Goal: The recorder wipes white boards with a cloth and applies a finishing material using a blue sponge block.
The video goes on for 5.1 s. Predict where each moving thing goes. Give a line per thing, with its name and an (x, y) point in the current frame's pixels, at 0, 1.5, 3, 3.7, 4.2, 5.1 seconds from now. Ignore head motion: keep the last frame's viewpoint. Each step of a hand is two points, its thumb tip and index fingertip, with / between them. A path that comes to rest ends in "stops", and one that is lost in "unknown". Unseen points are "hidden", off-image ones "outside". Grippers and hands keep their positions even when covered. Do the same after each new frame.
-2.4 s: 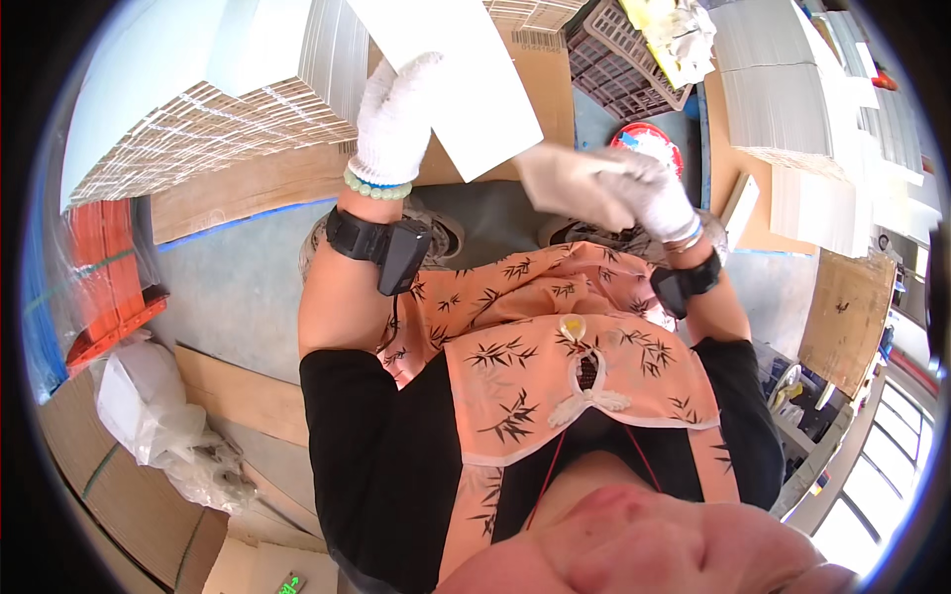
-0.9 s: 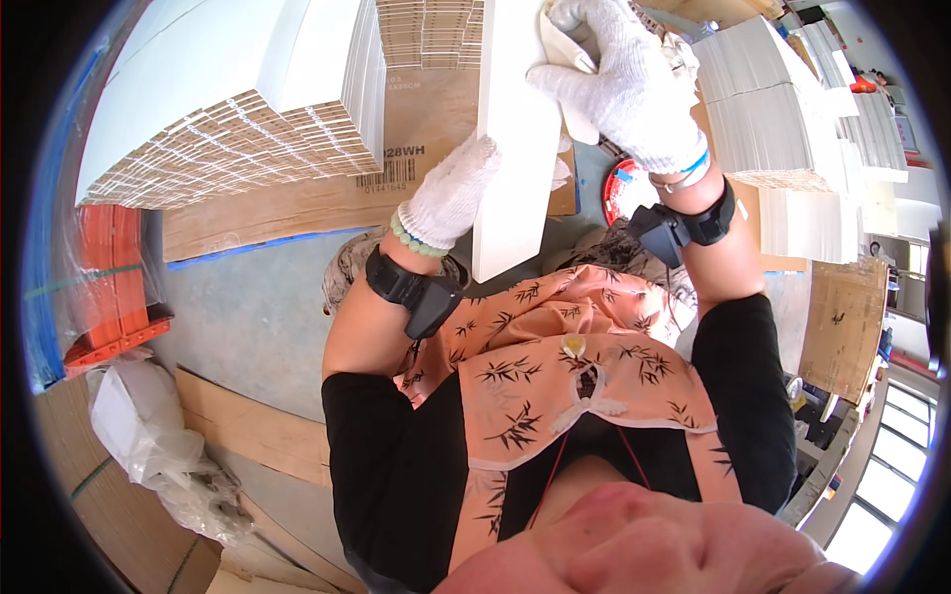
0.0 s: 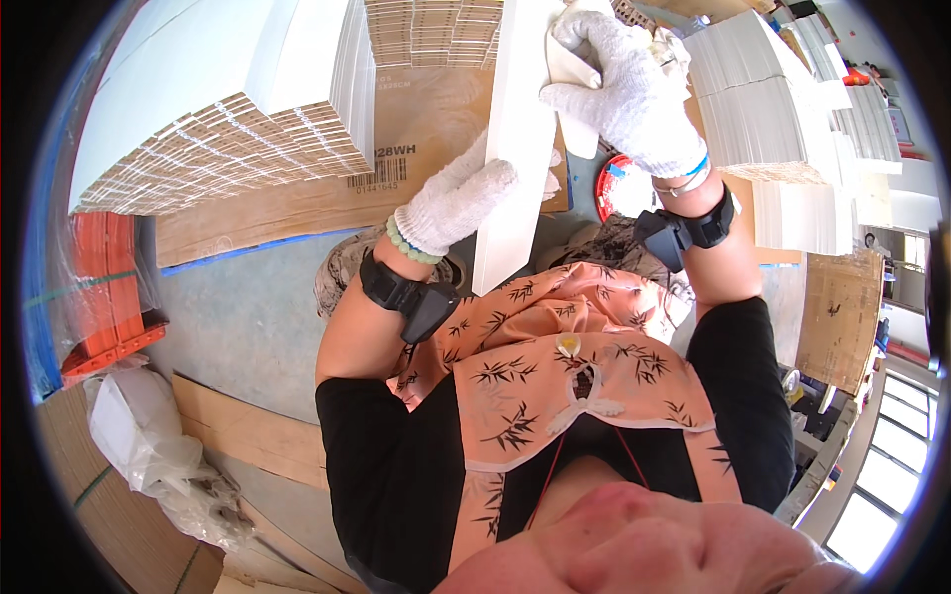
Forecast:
long white board: (520, 134) (466, 124) (363, 104) (403, 100) (420, 91) (417, 94)
folded off-white cloth: (572, 82) (500, 55) (423, 169) (518, 121) (524, 113) (521, 124)
left hand: (511, 168)/(538, 126) (415, 100)/(472, 91) (310, 102)/(388, 67) (330, 73)/(422, 46) (354, 80)/(445, 52) (366, 94)/(447, 60)
right hand: (557, 90)/(572, 58) (502, 158)/(476, 115) (452, 258)/(423, 239) (550, 134)/(530, 111) (499, 124)/(502, 103) (486, 138)/(480, 119)

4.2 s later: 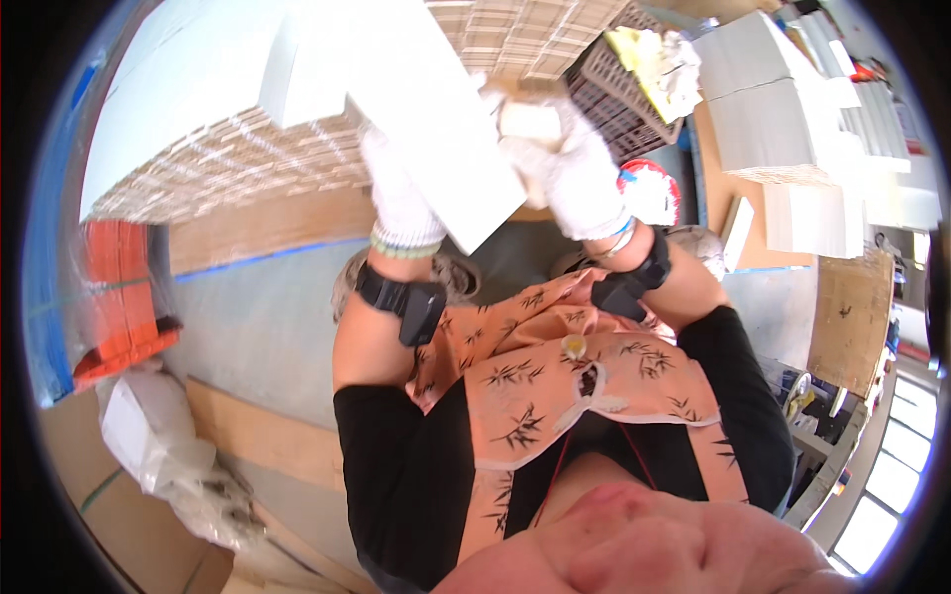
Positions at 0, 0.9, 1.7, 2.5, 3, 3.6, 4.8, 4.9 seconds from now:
long white board: (428, 111) (426, 115) (448, 132) (459, 132) (413, 140) (495, 153) (428, 125) (431, 125)
folded off-white cloth: (532, 131) (530, 141) (531, 153) (537, 173) (499, 205) (519, 88) (546, 207) (550, 200)
left hand: (362, 103)/(451, 70) (375, 119)/(453, 79) (407, 122)/(473, 87) (418, 115)/(481, 84) (324, 117)/(416, 71) (459, 122)/(469, 96) (363, 102)/(363, 67) (361, 105)/(361, 72)
right hand: (508, 143)/(509, 121) (495, 157)/(489, 137) (499, 157)/(486, 148) (531, 153)/(515, 144) (505, 245)/(478, 235) (559, 172)/(534, 141) (562, 209)/(552, 203) (567, 197)/(558, 189)

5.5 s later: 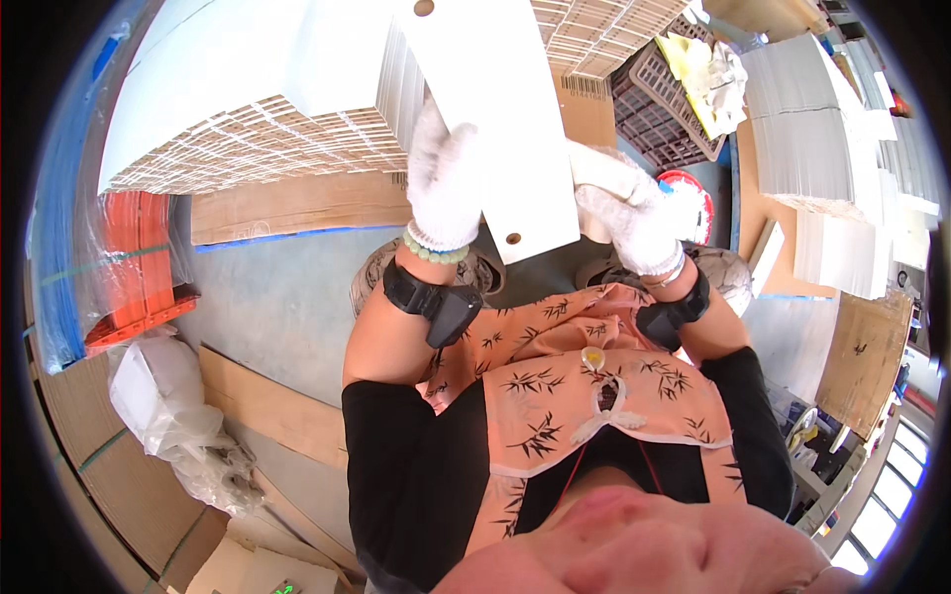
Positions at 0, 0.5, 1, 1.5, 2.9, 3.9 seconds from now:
long white board: (502, 111) (566, 160) (583, 171) (590, 179) (554, 144) (520, 143)
folded off-white cloth: (597, 181) (631, 116) (648, 115) (653, 121) (648, 104) (615, 218)
left hand: (469, 133)/(465, 85) (558, 187)/(566, 127) (570, 202)/(586, 150) (583, 217)/(599, 169) (547, 152)/(558, 118) (476, 90)/(498, 64)
right hand: (586, 191)/(567, 152) (604, 168)/(590, 129) (603, 121)/(625, 66) (619, 130)/(622, 80) (674, 100)/(661, 74) (613, 196)/(601, 183)

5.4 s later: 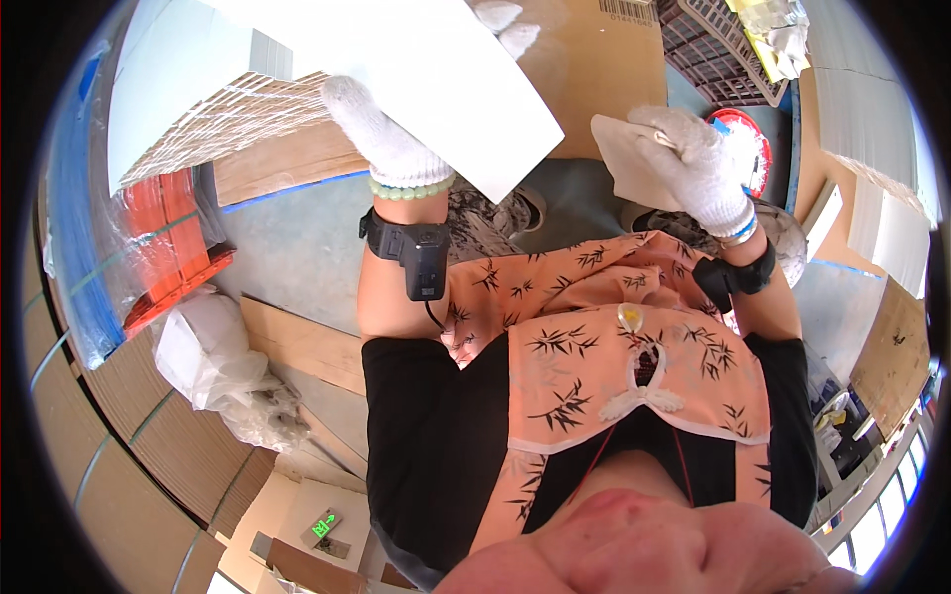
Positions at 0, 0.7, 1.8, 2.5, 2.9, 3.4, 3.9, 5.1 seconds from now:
long white board: (423, 67) (447, 65) (437, 55) (588, 34) (602, 36) (619, 41) stops
folded off-white cloth: (636, 160) (590, 140) (626, 122) stops
small blue applicator block: hidden hidden (736, 172) (698, 191) (719, 198) (734, 200) (731, 194) (722, 183)
left hand: (301, 72)/outside (314, 71)/outside (314, 68)/outside (628, 29)/(570, 12) outside/(613, 11) (636, 18)/(618, 29) outside/(621, 21) outside/(599, 40)
right hand: (648, 144)/(640, 119) (587, 124)/(579, 92) (766, 90)/(769, 73) (705, 195)/(713, 201) (736, 206)/(728, 194) (751, 208)/(746, 191) (743, 196)/(742, 191) (731, 185)/(729, 181)

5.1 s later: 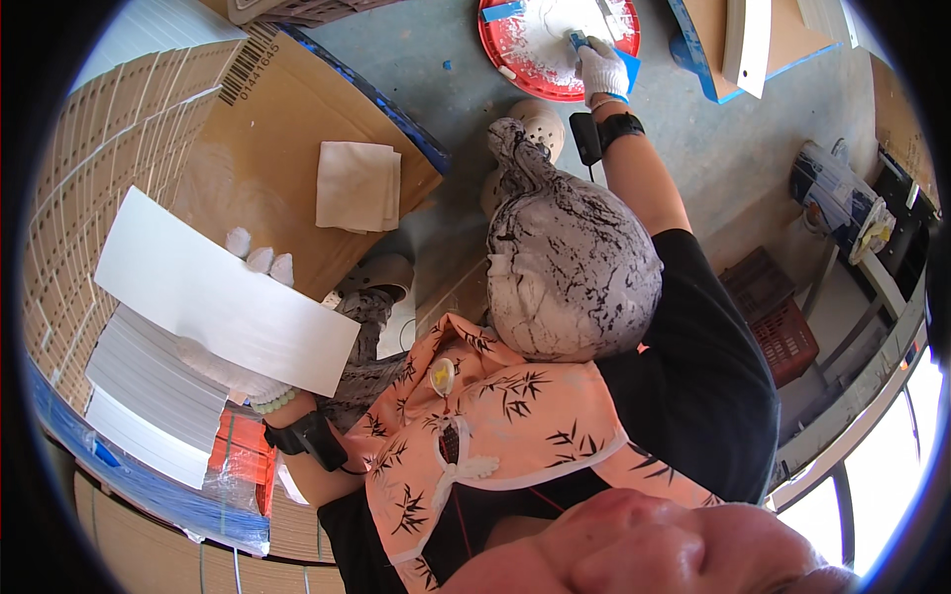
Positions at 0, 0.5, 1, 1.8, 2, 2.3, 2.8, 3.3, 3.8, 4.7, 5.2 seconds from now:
long white board: (224, 297) (227, 294) (227, 289) (227, 288) (227, 289) (228, 290) (221, 316) (221, 347) (232, 368) (247, 368) (249, 370)
small blue applicator block: (580, 43) (589, 42) (587, 42) (589, 45) (588, 42) (592, 46) (637, 47) (610, 138) (406, 228) (436, 264) (437, 269)
left hand: (177, 325)/(235, 240) (177, 341)/(232, 242) (179, 335)/(233, 239) (177, 325)/(232, 237) (178, 327)/(234, 237) (178, 317)/(207, 237) (170, 324)/(194, 254) (182, 373)/(183, 299) (185, 411)/(167, 306) (186, 410)/(165, 312) (185, 410)/(166, 316)
right hand: (582, 48)/(581, 41) (589, 46)/(591, 40) (587, 46)/(589, 41) (591, 47)/(592, 43) (591, 45)/(591, 41) (596, 50)/(599, 43) (662, 60)/(639, 49) (645, 240)/(546, 162) (390, 318)/(342, 268) (396, 369)/(357, 367) (397, 370)/(355, 372)

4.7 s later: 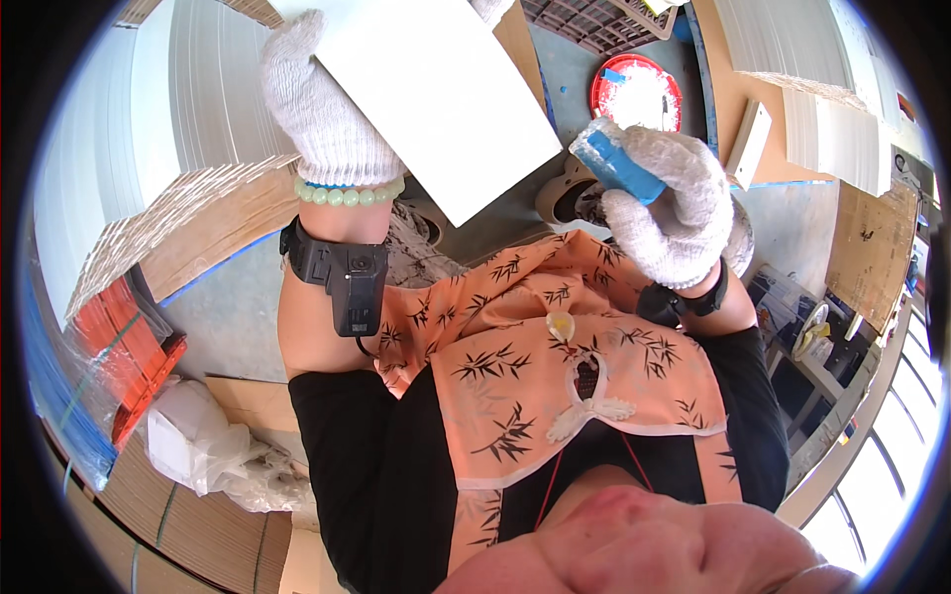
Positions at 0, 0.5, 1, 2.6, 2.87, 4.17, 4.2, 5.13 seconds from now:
long white board: (423, 74) (423, 78) (430, 78) outside (530, 39) (598, 101) (598, 101) (584, 97)
small blue applicator block: (618, 163) (612, 170) (614, 168) (681, 60) (744, 19) (756, 12) (755, 10) (763, 17)
left hand: outside outside outside (396, 23)/outside (509, 93)/(601, 33) (577, 164)/(651, 120) (576, 167)/(650, 120) (569, 173)/(630, 95)
right hand: (601, 203)/(623, 148) (595, 208)/(613, 153) (599, 208)/(618, 154) (679, 92)/(690, 49) (751, 51)/(755, 8) (737, 39)/(775, 10) (738, 36)/(774, 8) (747, 45)/(782, 14)

